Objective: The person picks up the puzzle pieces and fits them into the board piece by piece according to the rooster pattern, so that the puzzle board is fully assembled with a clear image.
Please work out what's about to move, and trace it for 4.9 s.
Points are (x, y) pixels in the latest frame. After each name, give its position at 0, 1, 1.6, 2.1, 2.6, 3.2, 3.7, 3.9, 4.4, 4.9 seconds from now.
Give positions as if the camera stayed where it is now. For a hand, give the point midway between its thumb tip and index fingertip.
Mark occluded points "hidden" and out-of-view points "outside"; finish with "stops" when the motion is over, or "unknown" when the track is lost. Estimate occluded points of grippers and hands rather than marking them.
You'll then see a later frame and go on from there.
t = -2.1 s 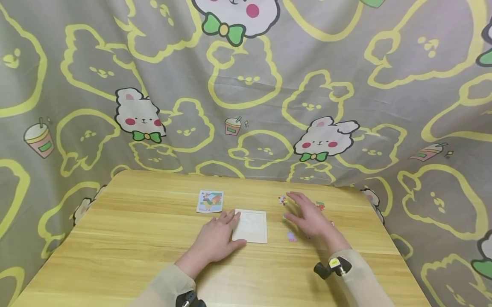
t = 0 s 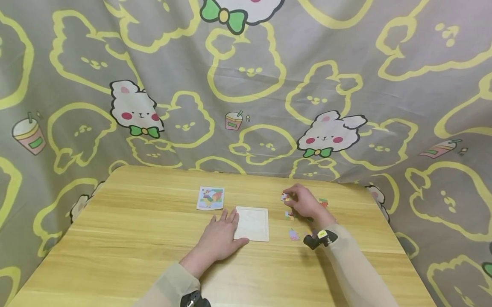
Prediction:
pale puzzle piece with red spots: (284, 197) (283, 196) (281, 197) (275, 198) (269, 200) (263, 203) (255, 208) (251, 209) (244, 211) (241, 212)
right hand: (286, 199) (284, 198) (282, 197) (277, 199) (271, 201) (265, 205) (256, 209) (252, 210) (245, 213) (242, 215)

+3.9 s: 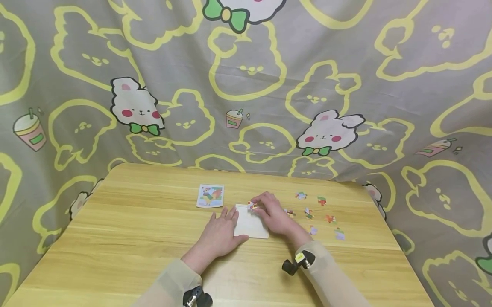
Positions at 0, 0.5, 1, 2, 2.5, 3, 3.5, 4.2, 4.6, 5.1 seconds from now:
pale puzzle piece with red spots: (251, 206) (244, 209) stops
right hand: (252, 207) (245, 211) (242, 212) (241, 212) (242, 211) (249, 210) (266, 206) (288, 200) (297, 198) (303, 198)

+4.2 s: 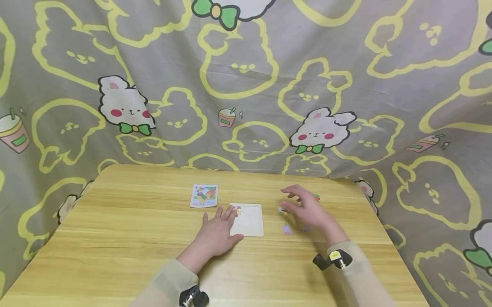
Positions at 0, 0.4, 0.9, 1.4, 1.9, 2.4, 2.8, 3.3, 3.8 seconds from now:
right hand: (282, 198) (291, 196) (297, 196) (294, 195) (296, 194) (295, 196) stops

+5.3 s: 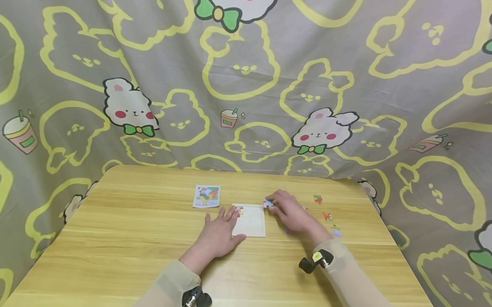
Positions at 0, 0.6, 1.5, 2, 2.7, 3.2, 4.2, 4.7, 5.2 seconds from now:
light blue puzzle piece: (268, 204) (259, 206) (250, 209) stops
right hand: (268, 205) (260, 208) (250, 211) stops

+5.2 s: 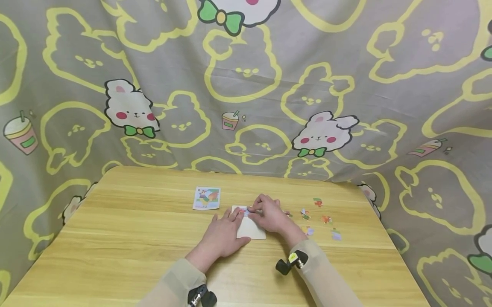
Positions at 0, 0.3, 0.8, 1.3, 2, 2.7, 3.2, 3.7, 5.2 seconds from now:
right hand: (248, 214) (250, 213) (263, 215) (282, 213) (307, 208) (318, 204) (320, 202) (321, 203) (318, 205)

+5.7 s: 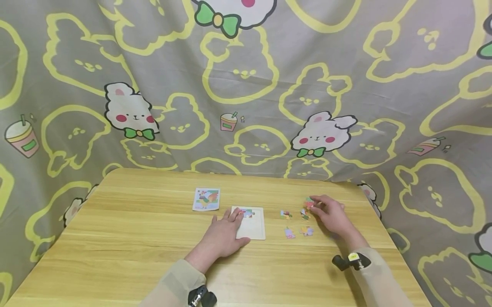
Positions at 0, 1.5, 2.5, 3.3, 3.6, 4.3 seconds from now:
green and orange puzzle piece: (309, 204) (283, 208) (265, 211) (258, 214) stops
right hand: (312, 205) (283, 210) (266, 214) (259, 214) stops

